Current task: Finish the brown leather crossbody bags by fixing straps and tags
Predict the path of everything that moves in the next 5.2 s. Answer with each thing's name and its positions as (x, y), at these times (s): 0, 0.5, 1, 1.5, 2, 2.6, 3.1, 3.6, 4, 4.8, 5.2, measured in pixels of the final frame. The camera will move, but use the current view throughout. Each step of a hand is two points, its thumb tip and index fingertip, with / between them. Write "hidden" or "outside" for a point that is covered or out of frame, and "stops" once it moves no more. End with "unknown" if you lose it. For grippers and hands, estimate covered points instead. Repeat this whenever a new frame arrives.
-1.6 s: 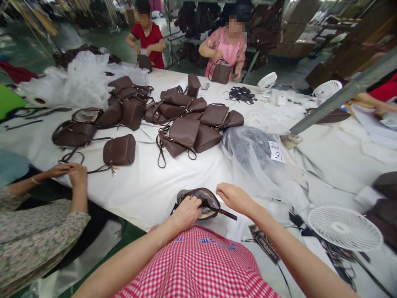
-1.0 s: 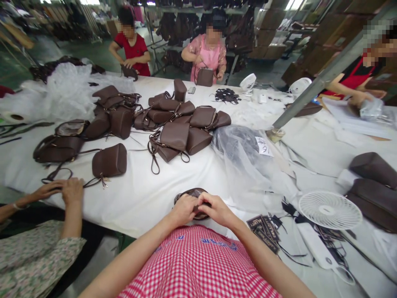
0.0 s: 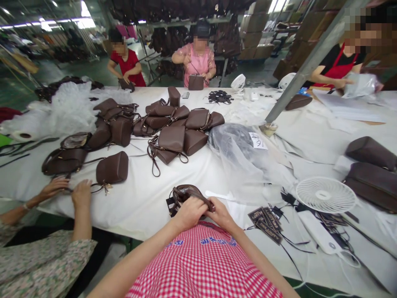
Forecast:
brown leather crossbody bag: (189, 201) (190, 202) (189, 201) (189, 199) (189, 203) (199, 209) (201, 212) (217, 215) (225, 212) (231, 209) (232, 210)
left hand: (203, 212)/(207, 210) (207, 213)/(211, 211) (207, 215)/(206, 212) (203, 211)/(202, 209) (190, 198)/(191, 199) (178, 192)/(181, 195) (189, 212)/(194, 202) (206, 233)/(213, 218) (217, 236)/(223, 222) (225, 227)/(229, 219) (227, 229)/(231, 223)
right hand: (204, 211)/(206, 206) (210, 209)/(207, 207) (208, 215)/(206, 215) (201, 217)/(203, 205) (198, 209)/(202, 209) (213, 213)/(217, 214) (207, 208)/(202, 201) (219, 215)/(225, 214) (223, 222)/(231, 212) (227, 219)/(233, 217) (233, 221)/(239, 219)

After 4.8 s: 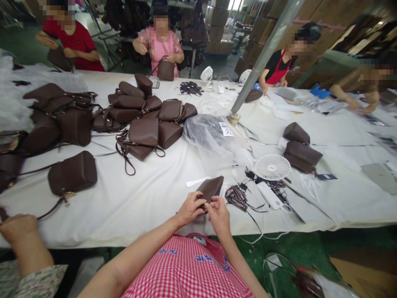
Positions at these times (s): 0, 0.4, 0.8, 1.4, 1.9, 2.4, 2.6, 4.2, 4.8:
brown leather crossbody bag: (209, 193) (211, 194) (208, 195) (206, 197) (204, 200) (196, 222) (238, 193) hidden hidden
brown leather crossbody bag: (73, 174) (73, 174) (73, 174) (73, 174) (73, 174) (73, 174) (73, 174) (164, 175) (160, 173)
left hand: (206, 209)/(209, 202) (207, 211)/(211, 205) (207, 213)/(209, 204) (207, 211)/(204, 196) (196, 210)/(195, 200) (184, 210)/(188, 194) (176, 192)/(174, 176) (165, 165)/(158, 154) (182, 181)/(183, 175)
right hand: (206, 202)/(211, 199) (212, 203)/(216, 200) (209, 206)/(209, 208) (206, 203)/(208, 204) (188, 206)/(192, 208) (205, 216)/(207, 211) (246, 190)/(243, 187) unknown

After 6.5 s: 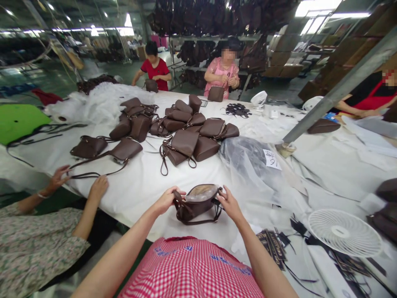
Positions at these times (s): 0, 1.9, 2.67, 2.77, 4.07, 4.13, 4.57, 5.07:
brown leather crossbody bag: (198, 204) (206, 212) (202, 208) (199, 207) (188, 208) (187, 208) (185, 208) (189, 206)
dark hang tag with string: (221, 195) (229, 223) hidden hidden hidden hidden (201, 221) (213, 224)
left hand: (183, 193)/(180, 195) (221, 217)/(222, 212) (192, 222)/(191, 227) (190, 220)/(189, 225) (191, 203)/(198, 200) (191, 203)/(198, 200) (188, 206)/(195, 202) (187, 205)/(190, 200)
right hand: (219, 196)/(220, 187) (230, 209)/(224, 196) (192, 225)/(191, 221) (191, 222)/(192, 226) (196, 202)/(199, 205) (196, 201)/(199, 204) (197, 201)/(198, 204) (199, 197)/(200, 201)

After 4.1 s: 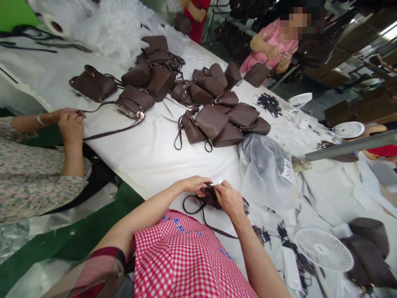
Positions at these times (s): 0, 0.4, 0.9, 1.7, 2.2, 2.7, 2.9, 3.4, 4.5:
dark hang tag with string: hidden (214, 208) (225, 215) (225, 214) (220, 211) (216, 208) (217, 206) (215, 200) (216, 200)
left hand: (206, 187)/(213, 187) (202, 189)/(210, 188) (200, 188)/(203, 184) (196, 184)/(198, 182) (205, 188)/(209, 177) (206, 185)/(214, 180) stops

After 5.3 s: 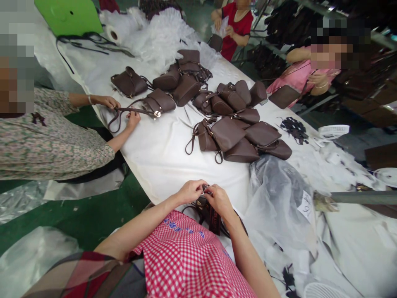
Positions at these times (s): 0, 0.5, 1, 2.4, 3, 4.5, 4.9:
brown leather crossbody bag: (220, 218) (221, 217) (219, 217) (218, 216) (225, 220) stops
left hand: (200, 192)/(209, 188) (206, 196)/(206, 192) (200, 198)/(207, 197) (204, 200)/(209, 201) (214, 210)/(214, 211) (220, 206)/(227, 203) (223, 213)/(225, 208)
right hand: (207, 194)/(204, 194) (211, 193)/(207, 193) (213, 194)/(210, 193) (217, 203)/(214, 198) (221, 204)/(217, 198) (230, 200)/(226, 198) (232, 204)/(226, 198)

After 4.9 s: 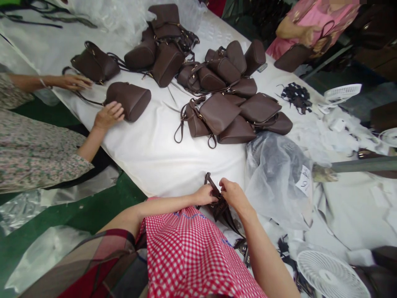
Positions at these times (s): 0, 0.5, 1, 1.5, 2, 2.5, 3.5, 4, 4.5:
brown leather crossbody bag: (222, 209) (223, 213) (223, 213) (225, 214) (226, 214) (228, 213) (230, 212) stops
left hand: (217, 202)/(219, 196) (211, 199)/(212, 200) (206, 191)/(208, 191) (210, 195)/(209, 187) (208, 193)/(210, 184) (210, 192)/(210, 184) (209, 194)/(214, 182) (204, 181)/(210, 175) (203, 180)/(204, 172)
right hand: (226, 192)/(219, 187) (225, 194)/(218, 189) (212, 194)/(211, 196) (214, 193)/(211, 195) (212, 193)/(211, 195) (216, 192)/(213, 193) (221, 210)/(213, 207) (222, 191)/(216, 188) (216, 188)/(213, 184)

